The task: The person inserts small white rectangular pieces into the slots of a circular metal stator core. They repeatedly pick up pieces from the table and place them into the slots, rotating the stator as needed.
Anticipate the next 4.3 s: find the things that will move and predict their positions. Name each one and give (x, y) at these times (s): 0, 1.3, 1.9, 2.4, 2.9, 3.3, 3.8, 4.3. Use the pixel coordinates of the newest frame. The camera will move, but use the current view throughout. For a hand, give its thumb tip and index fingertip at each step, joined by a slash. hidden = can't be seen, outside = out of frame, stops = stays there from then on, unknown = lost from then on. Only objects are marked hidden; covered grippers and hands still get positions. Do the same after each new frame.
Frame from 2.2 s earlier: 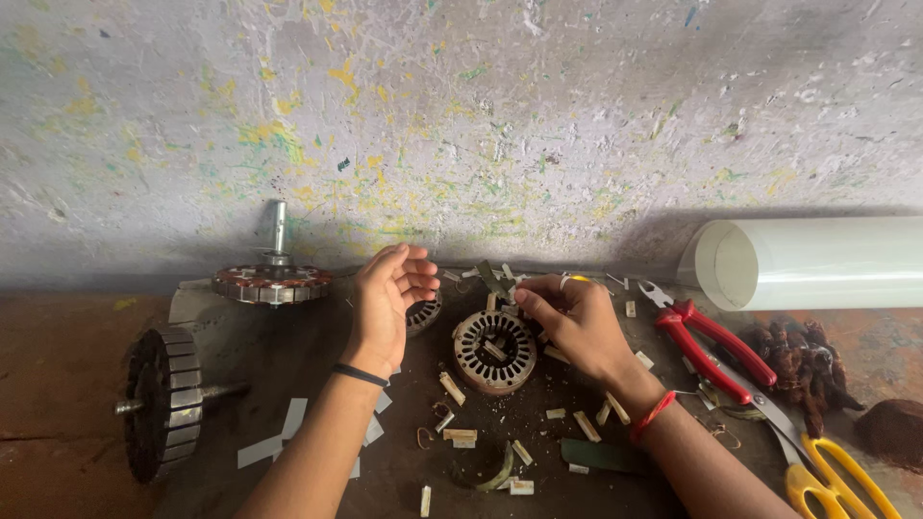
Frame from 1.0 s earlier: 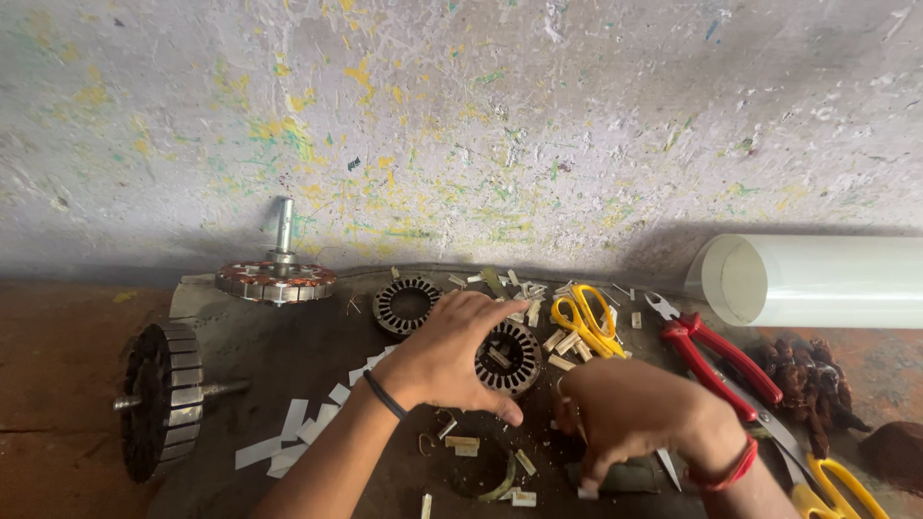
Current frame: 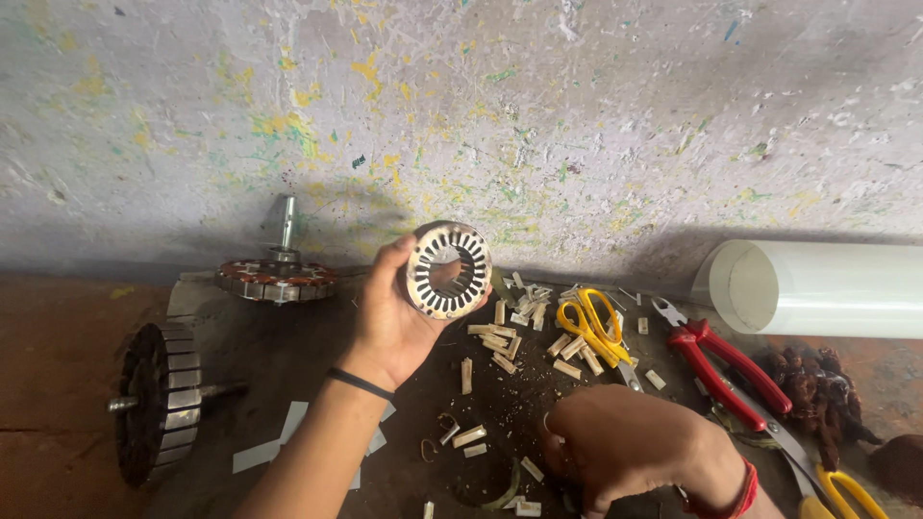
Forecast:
round slotted metal stator core: (448, 270) (505, 350) (504, 359) stops
left hand: (406, 237)/(449, 231) (523, 405)/(524, 286) (517, 413)/(524, 304) (519, 409)/(521, 321) stops
right hand: (597, 515)/(570, 473) (534, 346)/(551, 348) (540, 349)/(557, 356) (538, 348)/(544, 350) (523, 375)/(539, 379) (529, 368)/(533, 369) (536, 364)/(543, 368) (522, 374)/(536, 376)

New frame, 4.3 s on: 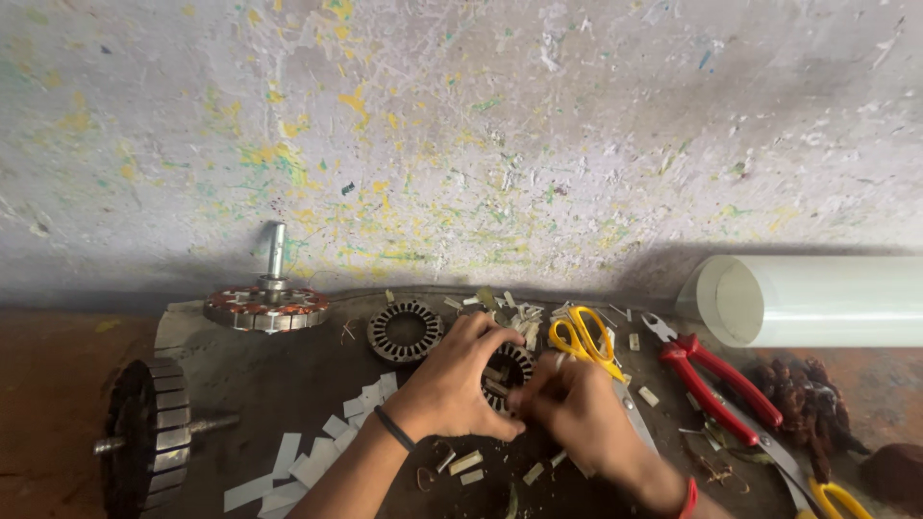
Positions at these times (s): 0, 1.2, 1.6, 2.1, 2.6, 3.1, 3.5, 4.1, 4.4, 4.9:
left hand: (517, 429)/(519, 339) (516, 429)/(518, 337) (520, 428)/(519, 337) (509, 437)/(517, 330) (492, 436)/(512, 321) (493, 433)/(513, 327) (490, 437)/(514, 335) stops
right hand: (518, 396)/(532, 397) (534, 388)/(535, 390) (529, 384)/(541, 383) (523, 387)/(539, 392) (533, 381)/(556, 385) (516, 395)/(540, 399) (537, 382)/(556, 387) (534, 381)/(550, 385) (523, 396)/(541, 398) (516, 411)/(528, 404)

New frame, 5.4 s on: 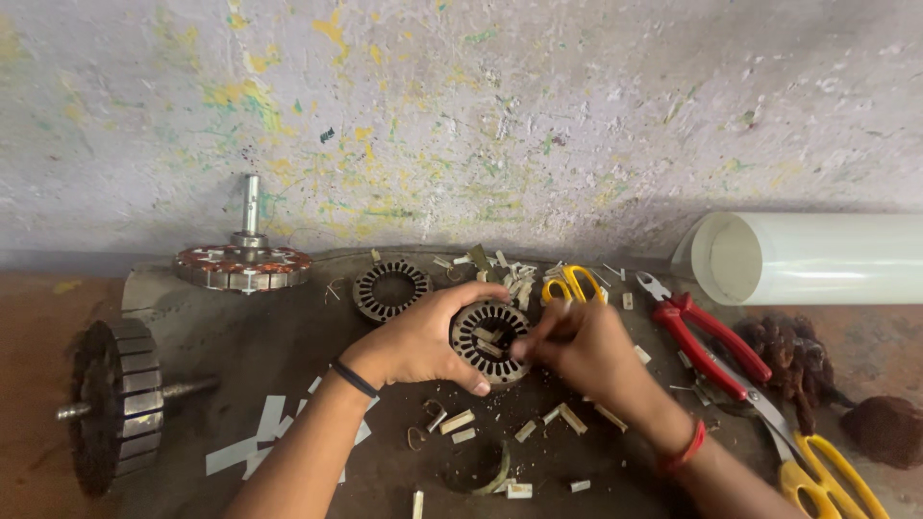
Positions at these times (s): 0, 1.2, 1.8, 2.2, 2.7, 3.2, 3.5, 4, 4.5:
left hand: (482, 394)/(507, 300) (482, 395)/(507, 299) (481, 394)/(504, 300) (503, 403)/(497, 281) (503, 394)/(505, 285) (505, 389)/(504, 287) (506, 391)/(503, 288) (505, 388)/(502, 284) (507, 388)/(500, 273)
right hand: (515, 353)/(527, 354) (514, 359)/(529, 362) (522, 341)/(538, 343) (536, 320)/(540, 324) (523, 345)/(538, 350) (531, 333)/(542, 340) (532, 337)/(546, 346) (534, 337)/(546, 347) (537, 344)/(546, 350)

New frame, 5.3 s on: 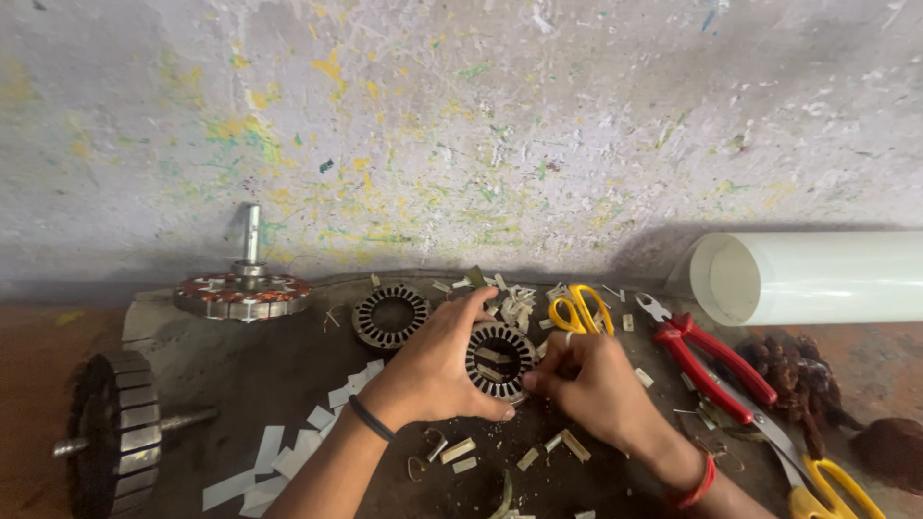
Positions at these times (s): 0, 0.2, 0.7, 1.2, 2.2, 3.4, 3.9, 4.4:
left hand: (507, 414)/(488, 286) (507, 413)/(488, 284) (510, 414)/(492, 285) (509, 413)/(494, 287) (509, 413)/(497, 296) stops
right hand: (530, 372)/(547, 375) (532, 368)/(544, 376) (528, 359)/(544, 367) (530, 354)/(549, 362) (527, 357)/(544, 363) (524, 361)/(546, 367) (530, 348)/(543, 359) (529, 345)/(548, 355)

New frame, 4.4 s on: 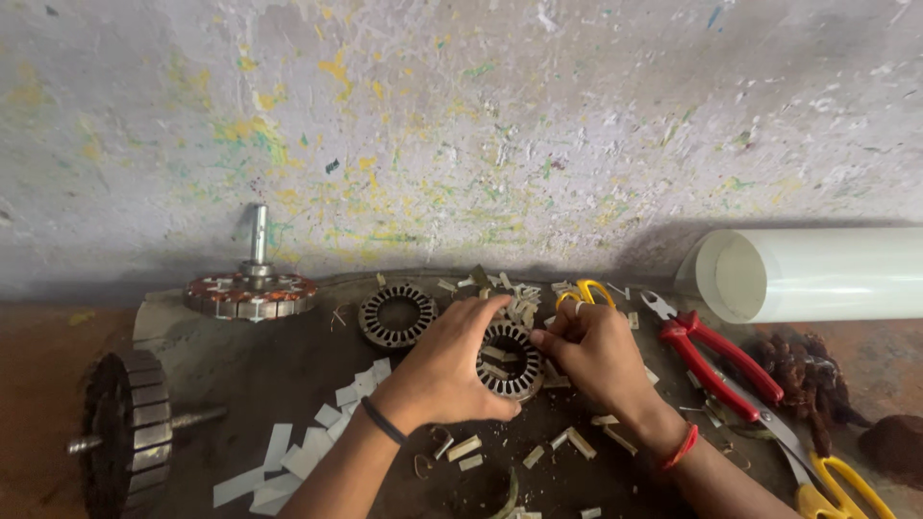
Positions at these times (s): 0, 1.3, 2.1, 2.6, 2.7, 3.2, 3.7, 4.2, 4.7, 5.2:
right hand: (534, 343)/(553, 353) (526, 368)/(538, 373) (537, 346)/(547, 353) (542, 365)/(551, 362) (536, 366)/(547, 361) (538, 364)/(537, 362) (540, 352)/(551, 349) (537, 363)/(541, 363) (540, 352)/(541, 352) (529, 352)/(542, 354)

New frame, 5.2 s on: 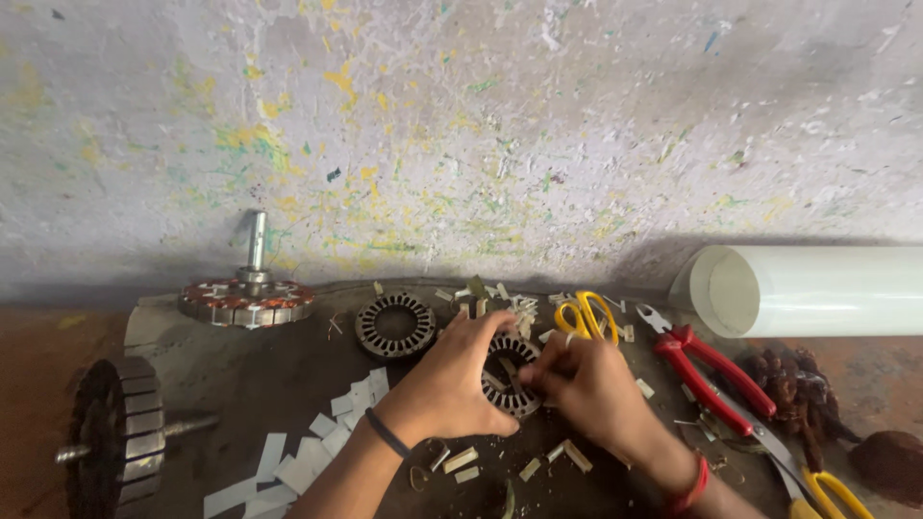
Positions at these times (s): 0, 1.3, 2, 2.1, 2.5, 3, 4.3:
left hand: (512, 421)/(509, 318) (512, 422)/(504, 316) (516, 420)/(506, 319) (517, 417)/(508, 316) (516, 420)/(509, 318) (517, 419)/(510, 319) (472, 378)/(536, 304)

